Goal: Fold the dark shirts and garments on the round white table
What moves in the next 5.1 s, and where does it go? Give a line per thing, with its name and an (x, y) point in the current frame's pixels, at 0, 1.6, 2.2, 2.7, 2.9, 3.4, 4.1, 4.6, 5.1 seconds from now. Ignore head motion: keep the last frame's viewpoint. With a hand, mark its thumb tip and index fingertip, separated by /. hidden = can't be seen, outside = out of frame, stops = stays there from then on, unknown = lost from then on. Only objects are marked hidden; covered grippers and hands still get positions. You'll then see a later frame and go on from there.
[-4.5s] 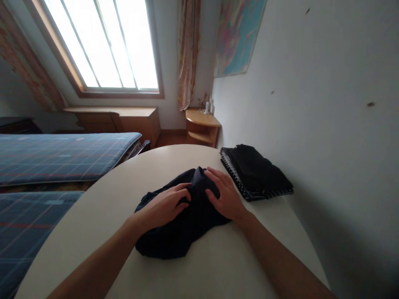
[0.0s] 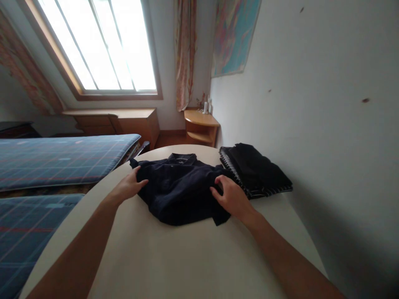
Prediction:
dark navy short-sleeved shirt: (182, 189) (181, 184) (180, 185) (179, 188) (180, 187) (179, 186) (177, 195) (177, 199) (177, 214)
left hand: (147, 180)/(142, 167) (143, 173)/(139, 160) (144, 166)/(134, 153) (138, 170)/(136, 155) (151, 169)/(149, 162) (170, 209)/(172, 205) (159, 221)/(161, 219) (172, 230)/(165, 235) (166, 228)/(161, 233)
right hand: (212, 189)/(214, 183) (208, 211)/(207, 207) (221, 177)/(220, 175) (213, 210)/(207, 188) (215, 213)/(207, 191) (215, 203)/(209, 194) (204, 201)/(206, 204) (205, 243)/(196, 222) outside/(179, 298)

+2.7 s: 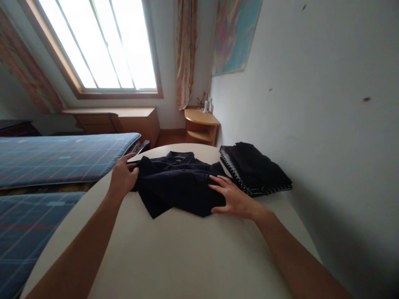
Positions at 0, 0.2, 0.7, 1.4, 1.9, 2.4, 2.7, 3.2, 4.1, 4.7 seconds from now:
dark navy short-sleeved shirt: (180, 186) (180, 186) (179, 185) (177, 193) (177, 197) (178, 212) (177, 221) (178, 217) (170, 205) (174, 214)
left hand: (138, 168)/(137, 153) (152, 167)/(150, 160) (170, 207)/(172, 203) (159, 219)/(161, 217) (172, 227)/(166, 233) (167, 226)/(162, 231) (168, 219)/(169, 208) (170, 251)/(186, 227) (172, 224)/(178, 202) (175, 237)/(182, 211)
right hand: (213, 209)/(207, 186) (215, 211)/(207, 189) (215, 201)/(209, 192) (204, 199)/(206, 202) (205, 241)/(196, 220) outside/(179, 294) (192, 237)/(187, 222) (202, 186)/(203, 181) (185, 166)/(190, 157) (221, 189)/(214, 181)

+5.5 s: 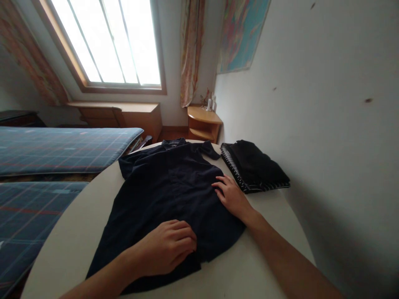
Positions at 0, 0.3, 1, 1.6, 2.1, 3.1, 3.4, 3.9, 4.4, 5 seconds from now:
left hand: (191, 249)/(196, 253) (184, 259)/(195, 255) (178, 253)/(190, 231) (179, 231)/(179, 236) (181, 237)/(179, 241) (177, 219)/(177, 222) (177, 222)/(177, 224) (182, 243)/(183, 234) (182, 239)/(181, 239) (178, 255)/(193, 223)
right hand: (217, 189)/(212, 186) (223, 188)/(216, 185) (204, 229)/(202, 218) (202, 258)/(200, 252) (197, 279)/(195, 255) (187, 264)/(186, 241) (188, 251)/(190, 244) (197, 233)/(193, 229) (193, 248)/(192, 237) (200, 256)/(195, 259)

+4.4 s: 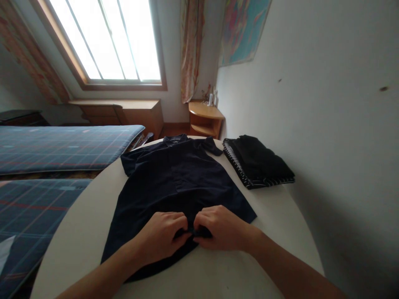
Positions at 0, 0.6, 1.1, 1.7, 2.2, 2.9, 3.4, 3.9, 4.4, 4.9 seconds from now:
dark navy short-sleeved shirt: (176, 195) (177, 195) (179, 205) (183, 215) (180, 214) (172, 210) (166, 211) (166, 205) (163, 201) (163, 201)
left hand: (186, 233)/(185, 234) (182, 249)/(196, 218) (187, 290)/(207, 230) (179, 275)/(201, 263) (158, 174)/(154, 164) (171, 167)/(168, 157) (168, 168)/(160, 164) (174, 167)/(170, 159) (172, 165)/(167, 159) (170, 164)/(167, 157)
right hand: (196, 242)/(196, 232) (203, 250)/(199, 253) (204, 215)/(201, 212) (222, 201)/(216, 193) (217, 204)/(210, 184) (207, 220)/(203, 186) (204, 225)/(199, 193) (207, 175)/(206, 170) (211, 155)/(213, 155) (213, 158)/(212, 154)

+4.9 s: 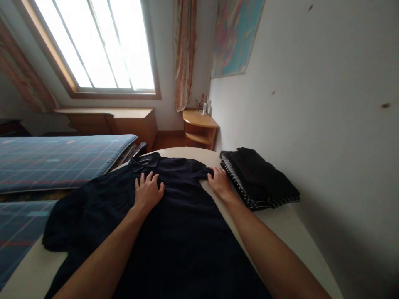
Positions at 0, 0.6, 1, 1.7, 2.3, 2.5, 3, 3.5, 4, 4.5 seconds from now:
dark navy short-sleeved shirt: (153, 229) (154, 229) (154, 229) (156, 231) (159, 227) (157, 226) (155, 229) (154, 237) (154, 235) (154, 234)
left hand: (162, 182)/(159, 174) (171, 186)/(169, 175) (177, 191)/(178, 178) (173, 185)/(170, 175) (177, 172)/(172, 164) (178, 171)/(174, 162) (205, 208)/(206, 188) outside/(239, 260) (190, 205)/(190, 188) (191, 217)/(202, 201)
right hand: (210, 174)/(209, 168) (212, 164)/(212, 160) (211, 174)/(207, 166) (197, 174)/(200, 170) (196, 175)/(202, 168) (202, 170)/(203, 168) (206, 173)/(204, 169) (207, 170)/(208, 167) (213, 175)/(209, 166) (211, 165)/(211, 156)

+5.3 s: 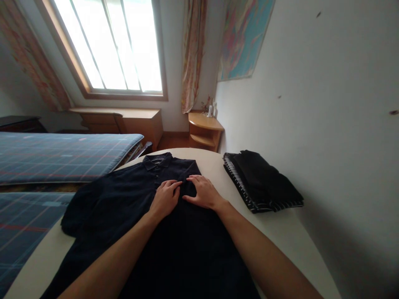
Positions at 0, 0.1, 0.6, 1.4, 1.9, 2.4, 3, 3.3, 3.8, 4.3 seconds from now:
dark navy short-sleeved shirt: (157, 228) (157, 228) (156, 228) (155, 227) (154, 226) (156, 231) (157, 234) stops
left hand: (179, 187)/(183, 183) (178, 186)/(182, 182) (180, 191)/(180, 180) (182, 193)/(178, 180) (182, 192)/(181, 181) (185, 194)/(182, 180) (192, 205)/(194, 188) (191, 202)/(193, 187) (184, 190)/(190, 177) (186, 189)/(191, 190)
right hand: (184, 196)/(186, 180) (184, 198)/(186, 182) (186, 189)/(186, 183) (185, 186)/(184, 177) (179, 171)/(183, 164) (202, 184)/(205, 179) (211, 185)/(212, 185) (211, 188)/(209, 182) (198, 196)/(193, 188) (203, 216)/(200, 209)

